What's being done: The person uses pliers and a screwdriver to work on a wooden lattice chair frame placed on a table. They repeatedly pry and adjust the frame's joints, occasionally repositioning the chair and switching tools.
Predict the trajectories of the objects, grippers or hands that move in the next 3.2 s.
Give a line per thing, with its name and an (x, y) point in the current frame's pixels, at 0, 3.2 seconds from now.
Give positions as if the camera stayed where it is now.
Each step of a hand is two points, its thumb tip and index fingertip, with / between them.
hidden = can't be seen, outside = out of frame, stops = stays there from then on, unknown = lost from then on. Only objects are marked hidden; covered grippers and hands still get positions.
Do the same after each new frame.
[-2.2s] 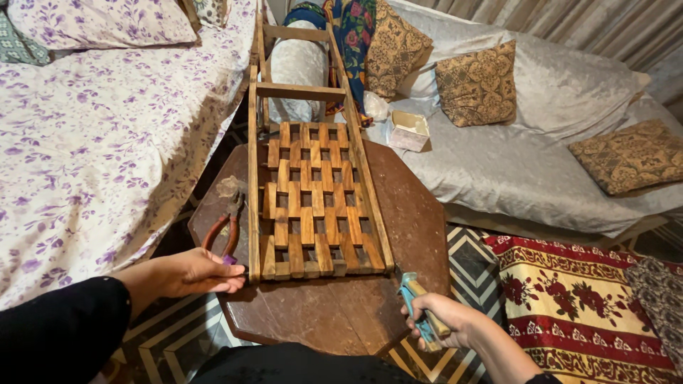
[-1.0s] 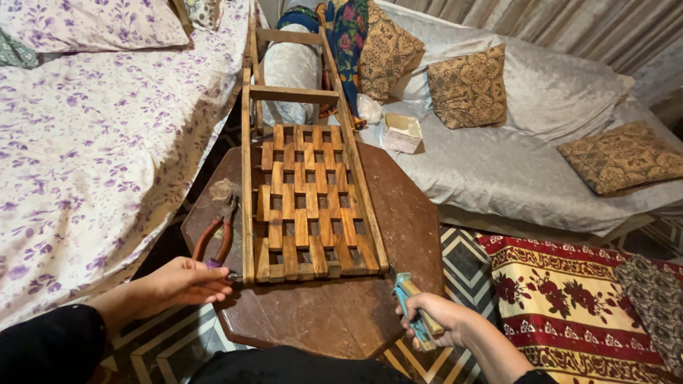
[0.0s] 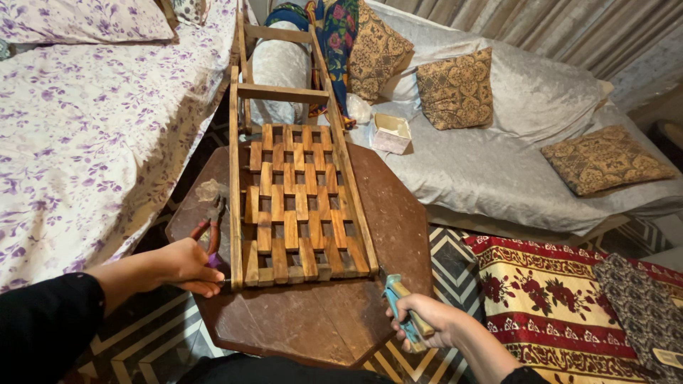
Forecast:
blue and yellow pliers: (402, 309) (386, 293)

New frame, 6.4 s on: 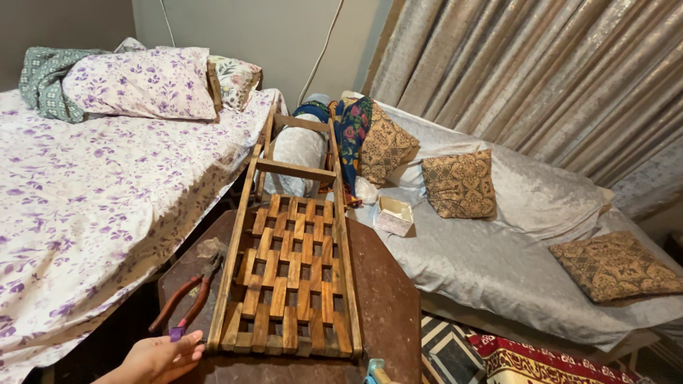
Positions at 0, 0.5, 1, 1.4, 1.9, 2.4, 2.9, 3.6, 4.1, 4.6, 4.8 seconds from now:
blue and yellow pliers: hidden hidden (371, 371) outside outside (390, 372) outside outside outside outside (386, 375)
stubby purple screwdriver: (177, 335) (174, 339) (168, 336) (171, 328) (171, 327) (178, 305) (179, 326) (169, 323) (176, 320) (167, 322) (133, 344)
wooden lattice chair frame: (292, 241) (292, 241) (292, 241) (292, 241) (292, 241) (288, 224) (284, 236) stops
small metal sleeve nut: hidden hidden hidden hidden hidden hidden hidden hidden (199, 338) (195, 325) (183, 335)
left hand: (193, 335)/(201, 339) (194, 338)/(193, 351) (192, 333)/(189, 343) (196, 327)/(194, 333) (195, 325)/(194, 331) (199, 304)/(200, 310) (197, 326)/(192, 337) (187, 323)/(185, 334) (197, 326)/(191, 330) (186, 322)/(188, 329) (158, 343)/(169, 343)

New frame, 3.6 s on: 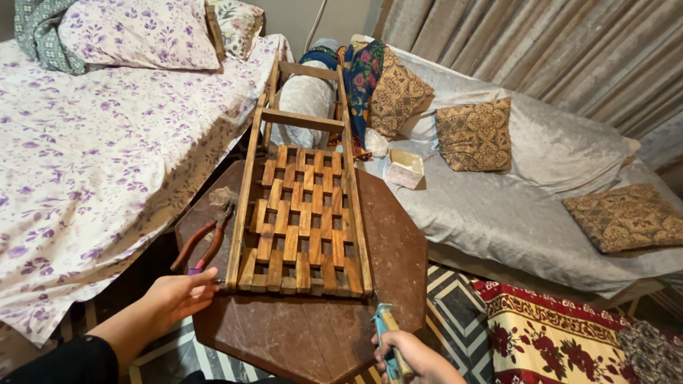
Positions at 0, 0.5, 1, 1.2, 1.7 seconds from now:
blue and yellow pliers: (388, 337) (389, 337) (404, 336) (400, 323) (380, 292)
stubby purple screwdriver: (195, 273) (201, 271) (193, 272) (163, 291) (104, 328)
small metal sleeve nut: hidden (223, 287) (218, 275) (208, 284) (208, 284)
left hand: (211, 273)/(210, 283) (221, 276)/(215, 280) (211, 272)/(213, 279) (186, 291)/(196, 290) (127, 328)/(142, 315)
right hand: (382, 350)/(375, 342) (382, 348)/(375, 339) (393, 334)/(393, 339) (389, 322)/(396, 335) (389, 280)/(385, 276)

